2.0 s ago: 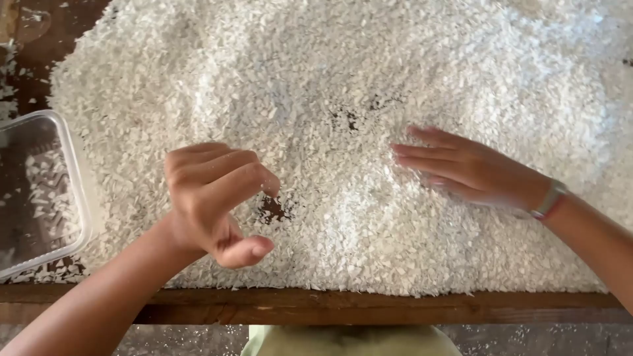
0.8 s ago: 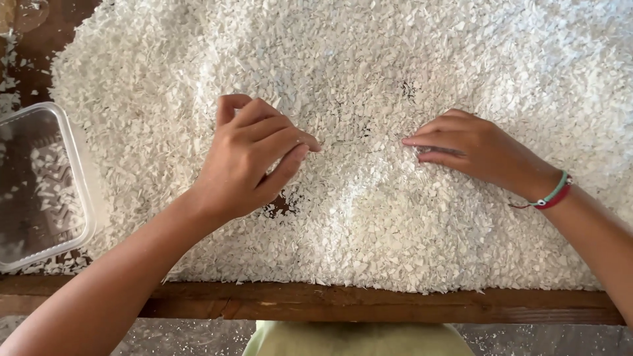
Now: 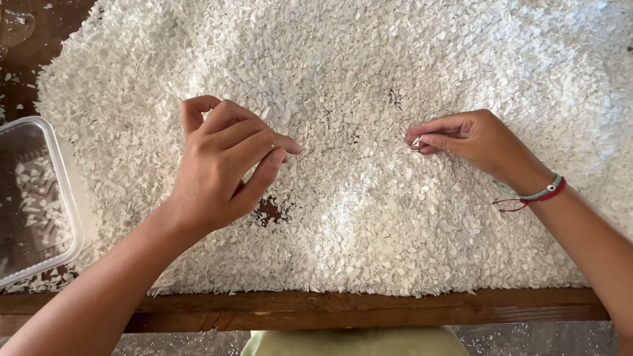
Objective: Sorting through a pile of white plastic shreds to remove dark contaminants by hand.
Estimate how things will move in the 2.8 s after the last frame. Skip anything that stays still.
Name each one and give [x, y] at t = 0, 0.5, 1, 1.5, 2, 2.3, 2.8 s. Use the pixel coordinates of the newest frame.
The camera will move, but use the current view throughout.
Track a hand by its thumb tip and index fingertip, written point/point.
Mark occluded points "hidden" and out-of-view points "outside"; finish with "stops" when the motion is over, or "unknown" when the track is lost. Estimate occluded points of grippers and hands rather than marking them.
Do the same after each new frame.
left hand: [280, 146]/[292, 154] [279, 147]/[293, 155] [283, 151]/[294, 158] [281, 150]/[294, 159] [247, 117]/[262, 132] [275, 137]/[286, 146] [277, 149]/[288, 158]
right hand: [424, 141]/[410, 136] [419, 154]/[412, 142] [416, 152]/[416, 140] [454, 121]/[459, 137] outside [545, 139]/[534, 137] [395, 135]/[368, 110]

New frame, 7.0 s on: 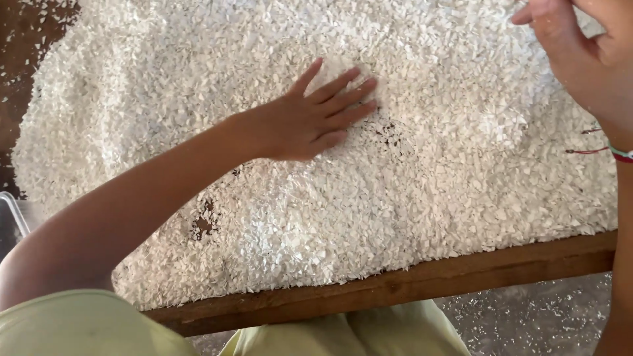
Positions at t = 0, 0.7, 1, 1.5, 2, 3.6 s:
pile of white plastic shreds: [316, 124] [298, 140] stops
left hand: [359, 144]/[386, 105] [154, 136]/[203, 113] [111, 158]/[127, 125] [87, 163]/[105, 113] [89, 167]/[110, 115] [89, 178]/[114, 119]
right hand: [535, 8]/[516, 23] [446, 215]/[414, 226] [369, 144]/[357, 134] [345, 142]/[331, 125] [345, 133]/[342, 121] [355, 137]/[351, 121]

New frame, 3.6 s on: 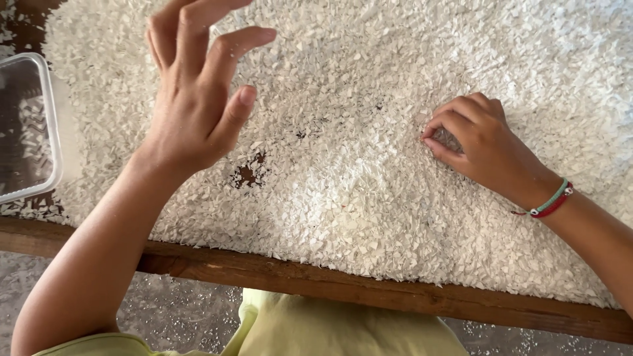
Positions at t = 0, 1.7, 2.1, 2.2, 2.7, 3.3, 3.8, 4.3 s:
pile of white plastic shreds: [356, 129] [356, 129] [362, 140] [363, 138] [369, 137] [366, 142] [351, 135] [342, 128]
right hand: [428, 150]/[432, 133] [578, 203]/[547, 158] [456, 235]/[445, 156] [499, 185]/[507, 117] [448, 196]/[437, 144] [565, 108]/[592, 69] [414, 186]/[390, 130] [351, 172]/[322, 124]

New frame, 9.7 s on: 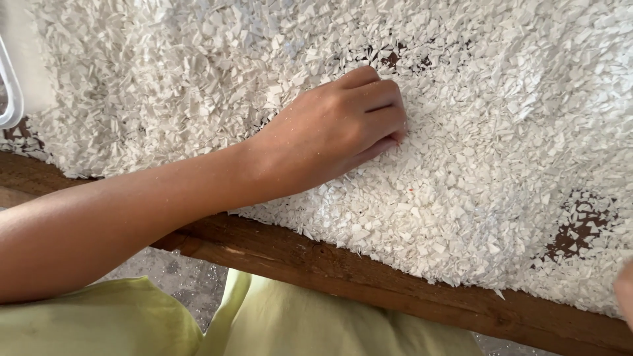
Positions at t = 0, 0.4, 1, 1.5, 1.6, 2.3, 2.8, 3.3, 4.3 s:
pile of white plastic shreds: [376, 114] [376, 114] [376, 114] [376, 114] [376, 114] [368, 100] [373, 91] [374, 78] [362, 85]
left hand: [398, 137]/[391, 134] [395, 154]/[391, 145] [389, 130]/[381, 137] [379, 130]/[365, 133] [366, 126]/[360, 132] [345, 139]/[386, 65] [490, 118]/[562, 60] [378, 79]/[425, 10] outside

